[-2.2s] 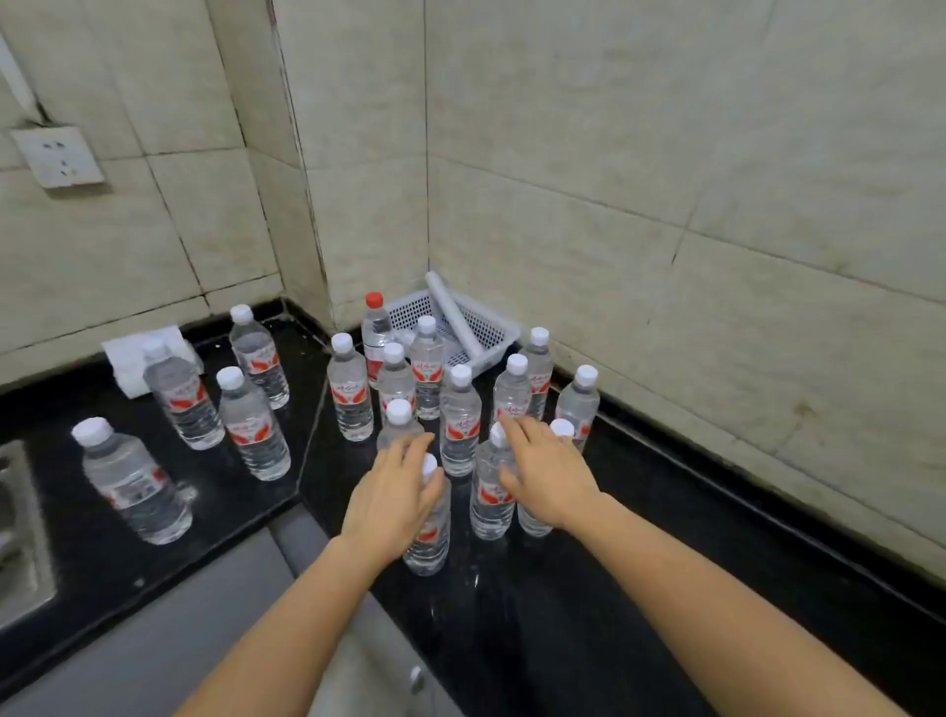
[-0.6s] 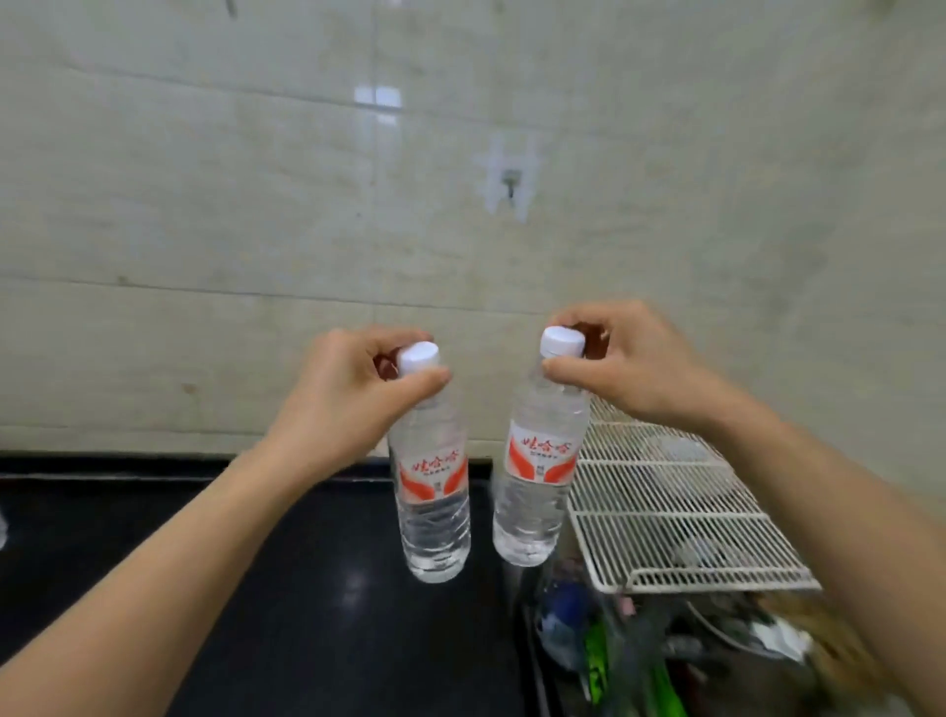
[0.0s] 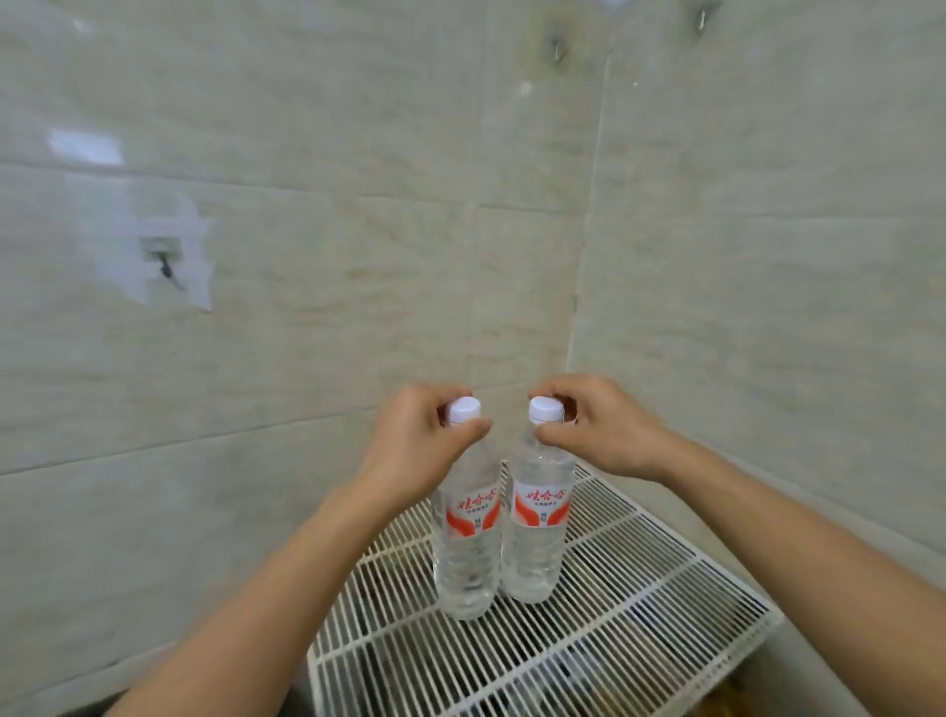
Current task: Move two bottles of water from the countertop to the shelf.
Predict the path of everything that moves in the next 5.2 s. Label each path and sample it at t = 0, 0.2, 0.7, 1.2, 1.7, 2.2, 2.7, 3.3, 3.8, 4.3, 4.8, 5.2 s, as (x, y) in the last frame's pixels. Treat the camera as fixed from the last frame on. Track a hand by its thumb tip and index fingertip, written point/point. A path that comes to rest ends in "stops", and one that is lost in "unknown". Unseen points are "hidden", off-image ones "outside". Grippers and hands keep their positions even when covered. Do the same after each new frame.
white-capped water bottle: (467, 514) (506, 458) (540, 417) (541, 424) stops
white-capped water bottle: (538, 506) (557, 454) (576, 412) (574, 418) stops
left hand: (488, 418)/(458, 432) (523, 388)/(498, 397) (555, 360)/(542, 370) (559, 367)/(545, 374) (559, 368)/(543, 352) (492, 399)/(477, 383) outside unknown
right hand: (540, 429)/(541, 427) (563, 398)/(574, 399) (577, 366)/(581, 367) (577, 374)/(563, 361) (576, 371)/(565, 347) (561, 368)/(557, 347) outside/(116, 667) unknown

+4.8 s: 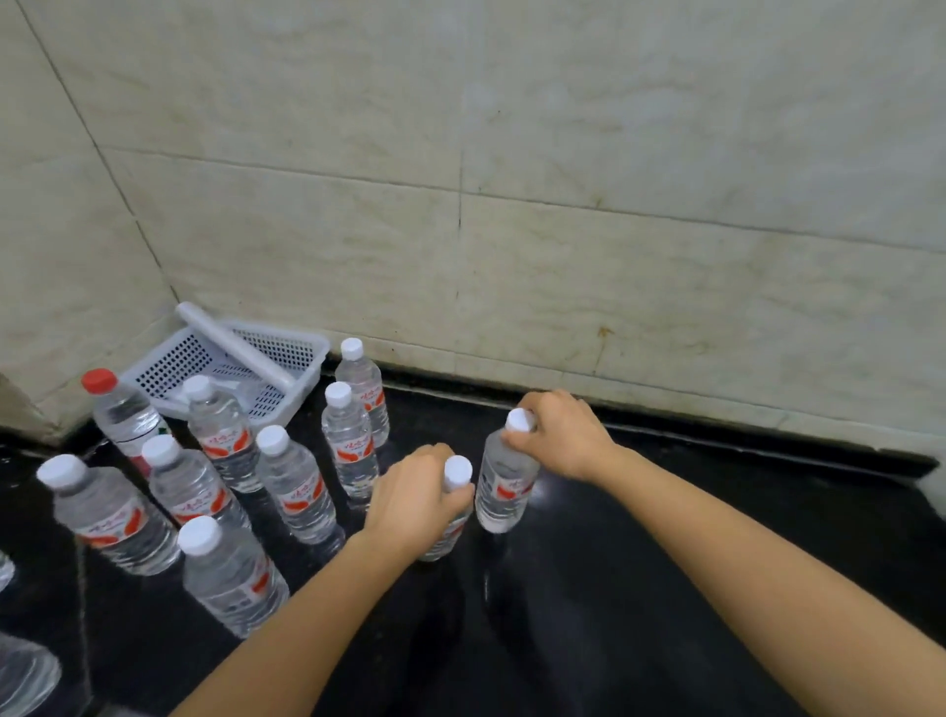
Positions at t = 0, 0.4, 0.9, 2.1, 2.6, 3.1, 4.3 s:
white-capped water bottle: (448, 514) (666, 591) outside outside outside outside hidden
white-capped water bottle: (507, 476) (791, 584) outside outside outside outside hidden
left hand: (470, 481)/(454, 474) (732, 571)/(714, 556) outside outside outside outside outside
right hand: (504, 429)/(526, 428) (829, 543)/(858, 548) outside outside outside outside outside

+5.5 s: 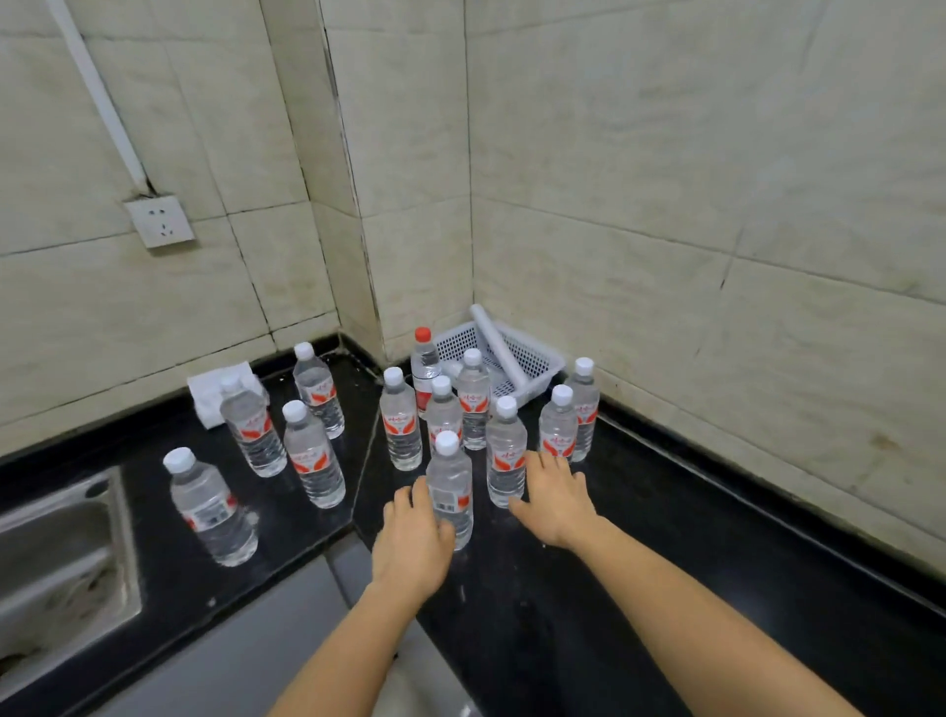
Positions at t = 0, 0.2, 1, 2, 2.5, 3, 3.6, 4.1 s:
white-capped water bottle: (449, 491) (449, 491) (452, 496) outside hidden hidden hidden hidden
white-capped water bottle: (506, 454) (506, 454) (506, 475) hidden hidden hidden hidden hidden
left hand: (446, 514)/(423, 473) (457, 469)/(430, 422) (458, 451)/(451, 441) unknown
right hand: (509, 498)/(523, 454) (495, 446)/(512, 409) (501, 449)/(516, 438) unknown

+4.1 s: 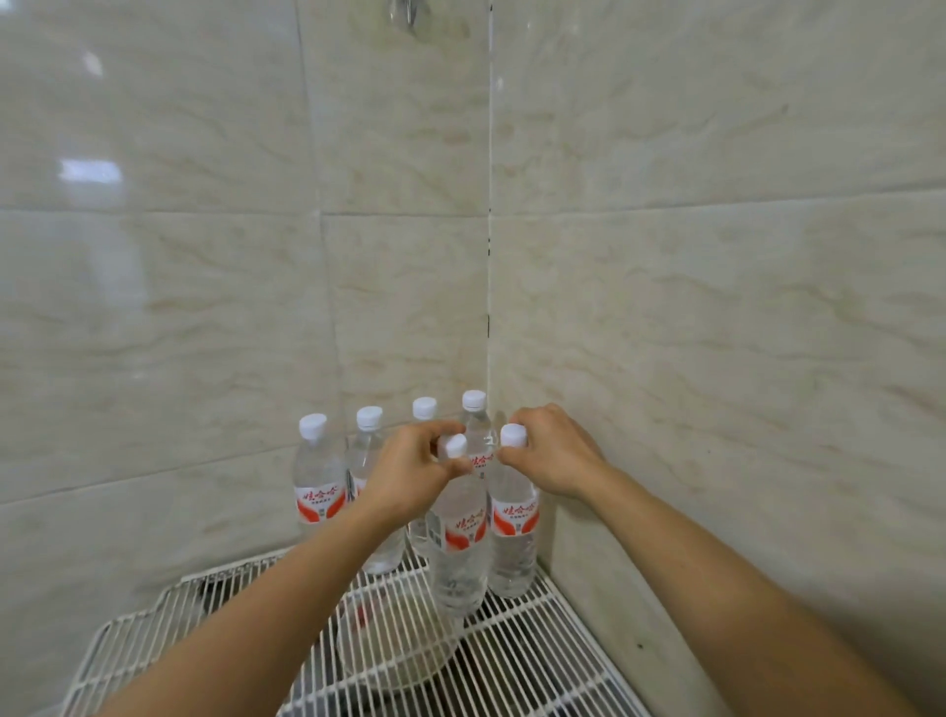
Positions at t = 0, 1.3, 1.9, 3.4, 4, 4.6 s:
white-capped water bottle: (458, 529) (430, 523) stops
white-capped water bottle: (513, 513) (500, 495) stops
left hand: (474, 460)/(465, 421) (353, 501)/(339, 447) unknown
right hand: (501, 452)/(519, 453) (404, 450)/(406, 422) outside unknown

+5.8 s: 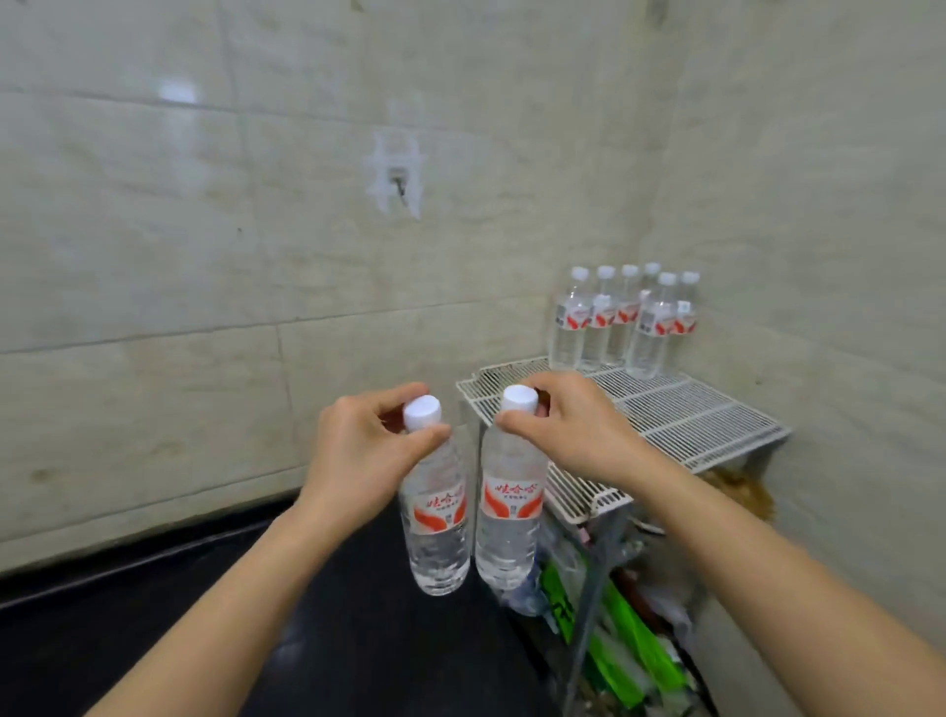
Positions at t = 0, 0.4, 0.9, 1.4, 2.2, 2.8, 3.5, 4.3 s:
white-capped water bottle: (435, 500) (579, 394) (607, 354) (609, 336) stops
white-capped water bottle: (511, 492) (641, 392) (664, 351) (641, 328) (629, 328) stops
left hand: (447, 431)/(447, 415) (604, 323)/(579, 288) (640, 300)/(627, 277) (630, 289)/(618, 275) (621, 288)/(610, 273) (624, 292)/(614, 267) (474, 404)/(454, 379) outside
right hand: (498, 415)/(526, 428) (641, 317)/(662, 327) (663, 299)/(685, 299) (645, 286)/(656, 288) (628, 288)/(641, 290) (631, 290)/(626, 275) (507, 389)/(491, 365) outside

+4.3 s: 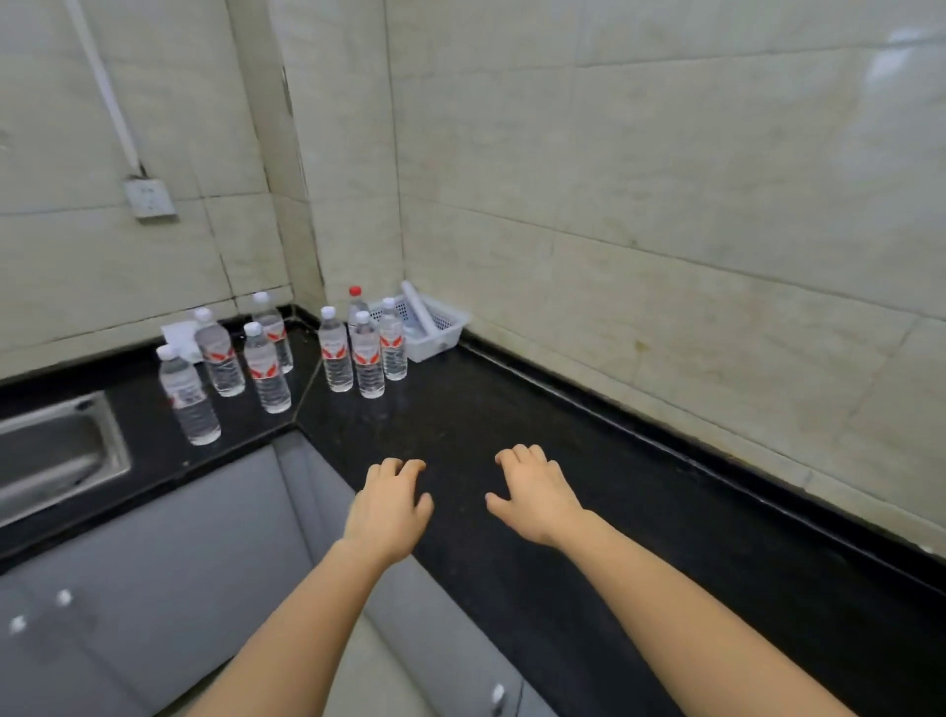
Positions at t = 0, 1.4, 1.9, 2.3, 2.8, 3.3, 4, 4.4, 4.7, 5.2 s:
white-capped water bottle: (336, 350) (317, 310) (321, 309) (355, 328) (527, 440) outside hidden hidden hidden hidden
white-capped water bottle: (368, 356) (339, 314) (343, 313) (388, 333) (572, 451) outside hidden hidden hidden hidden
left hand: (426, 488)/(419, 455) (334, 318)/(330, 302) (342, 327)/(337, 327) (393, 349)/(393, 348) (580, 430)/(574, 422) outside unknown
right hand: (486, 487)/(497, 455) (355, 320)/(363, 309) (369, 336)/(378, 333) (437, 371)/(444, 369) (647, 476)/(652, 471) outside unknown

